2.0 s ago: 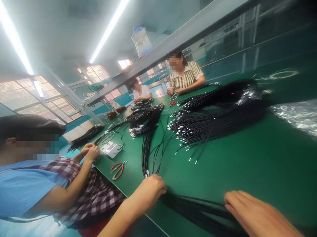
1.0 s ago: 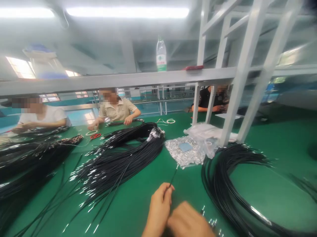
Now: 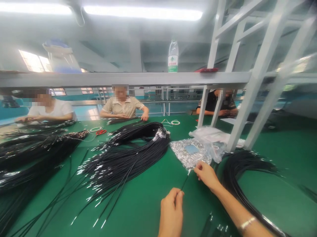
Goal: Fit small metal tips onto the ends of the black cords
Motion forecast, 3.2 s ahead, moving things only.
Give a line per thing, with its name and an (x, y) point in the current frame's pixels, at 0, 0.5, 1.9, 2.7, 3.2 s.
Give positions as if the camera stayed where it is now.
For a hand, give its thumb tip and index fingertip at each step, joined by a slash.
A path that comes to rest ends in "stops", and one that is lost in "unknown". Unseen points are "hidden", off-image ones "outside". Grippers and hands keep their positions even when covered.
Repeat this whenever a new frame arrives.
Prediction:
black cord with silver end: (184, 184) (189, 188) (187, 188) (193, 189) (193, 189)
small metal tip: (194, 169) (199, 176) (183, 195) (188, 195) (188, 195)
left hand: (181, 191)/(185, 200) (184, 195)/(189, 204) (186, 196)/(189, 197) (188, 194)/(192, 199) (188, 196)/(193, 201)
right hand: (195, 170)/(197, 171) (202, 175)/(201, 174) (192, 172)/(188, 173) (202, 174)/(198, 177) (201, 176)/(199, 180)

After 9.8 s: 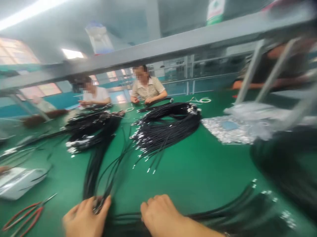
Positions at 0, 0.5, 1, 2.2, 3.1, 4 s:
black cord with silver end: hidden (214, 195) (241, 169) (223, 160) (231, 165) (229, 165)
small metal tip: hidden hidden hidden (233, 141) (246, 153) hidden
right hand: (147, 223)/(148, 215) (234, 189)/(226, 191) (268, 177)/(252, 164) (234, 141)/(231, 142) (250, 144)/(243, 150) (241, 151)/(240, 156)

